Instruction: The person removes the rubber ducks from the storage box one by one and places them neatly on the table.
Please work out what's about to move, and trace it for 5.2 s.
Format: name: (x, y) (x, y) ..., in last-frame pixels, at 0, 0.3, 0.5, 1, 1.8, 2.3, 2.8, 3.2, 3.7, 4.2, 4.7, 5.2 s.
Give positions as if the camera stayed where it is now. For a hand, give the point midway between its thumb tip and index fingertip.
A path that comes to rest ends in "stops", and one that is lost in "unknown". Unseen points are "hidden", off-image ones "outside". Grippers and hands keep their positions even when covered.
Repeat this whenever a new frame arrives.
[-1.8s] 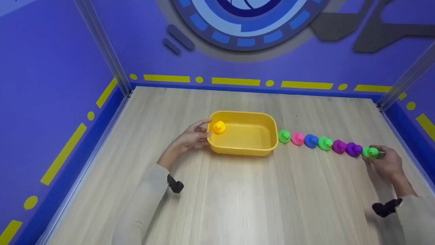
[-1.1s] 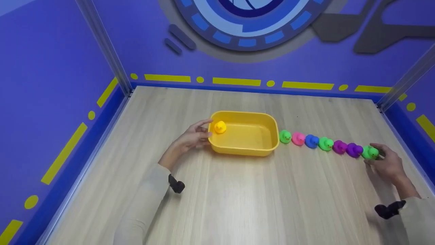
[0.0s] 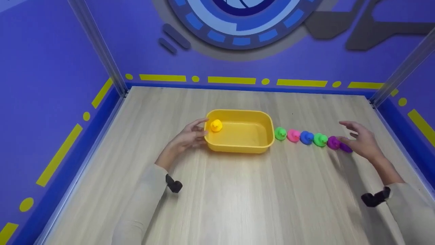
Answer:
yellow rubber duck: (216, 126) (216, 126) (216, 126) (216, 126) (216, 126) (216, 126) (216, 126) (216, 126) (215, 128) (219, 131) (231, 127) (254, 119)
right hand: (340, 133) (322, 127) (313, 125) (292, 121) (252, 121) (238, 128) (228, 129) (219, 129) (216, 133) (218, 137) (229, 132) (251, 123)

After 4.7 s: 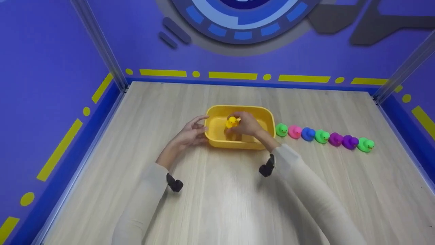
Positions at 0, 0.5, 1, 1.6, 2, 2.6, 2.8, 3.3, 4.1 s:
yellow rubber duck: (232, 122) (255, 115) (280, 106) (308, 109) (323, 114) (340, 119) (346, 121) (367, 126) (381, 135)
right hand: (230, 127) (252, 119) (278, 110) (308, 112) (322, 117) (340, 123) (345, 123) (364, 128) (380, 136)

